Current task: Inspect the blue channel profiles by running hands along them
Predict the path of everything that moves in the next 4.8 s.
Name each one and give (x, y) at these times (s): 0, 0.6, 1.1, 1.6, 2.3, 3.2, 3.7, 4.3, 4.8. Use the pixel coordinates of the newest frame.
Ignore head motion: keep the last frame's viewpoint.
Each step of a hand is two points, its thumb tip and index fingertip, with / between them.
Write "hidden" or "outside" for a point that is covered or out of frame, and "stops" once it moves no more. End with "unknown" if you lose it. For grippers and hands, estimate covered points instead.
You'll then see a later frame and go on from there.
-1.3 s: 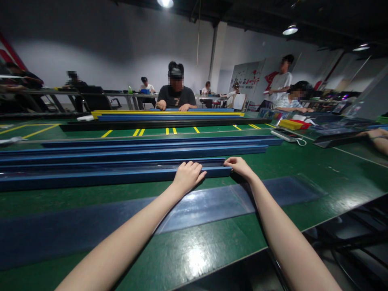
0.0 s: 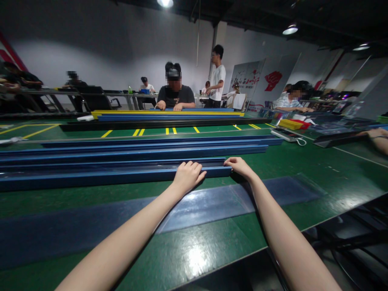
left hand: (205, 172)/(199, 171) (205, 172)/(199, 172) (205, 172)/(199, 172) (206, 173)/(199, 171) (206, 173)/(199, 172) (206, 172)/(199, 172) (205, 173)/(199, 172) (197, 172)/(197, 171) (195, 173)/(194, 170)
right hand: (226, 164)/(224, 166) (225, 164)/(224, 166) (224, 165)/(224, 167) (223, 165)/(224, 167) (225, 165)/(224, 167) (224, 165)/(224, 167) (224, 160)/(224, 163) (207, 172)/(208, 171) (209, 172)/(209, 171)

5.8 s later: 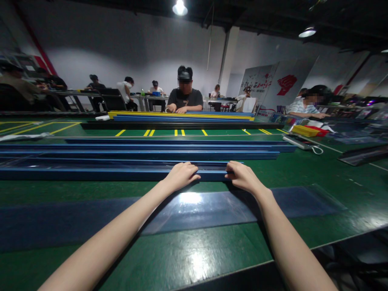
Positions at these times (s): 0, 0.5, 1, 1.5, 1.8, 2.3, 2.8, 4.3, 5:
right hand: (228, 175)/(228, 174) (228, 175)/(229, 175) (228, 175)/(229, 175) (226, 176)/(227, 174) (215, 179)/(214, 173) (211, 179)/(208, 173) (210, 178)/(206, 171) (212, 176)/(211, 173) (211, 176)/(213, 176)

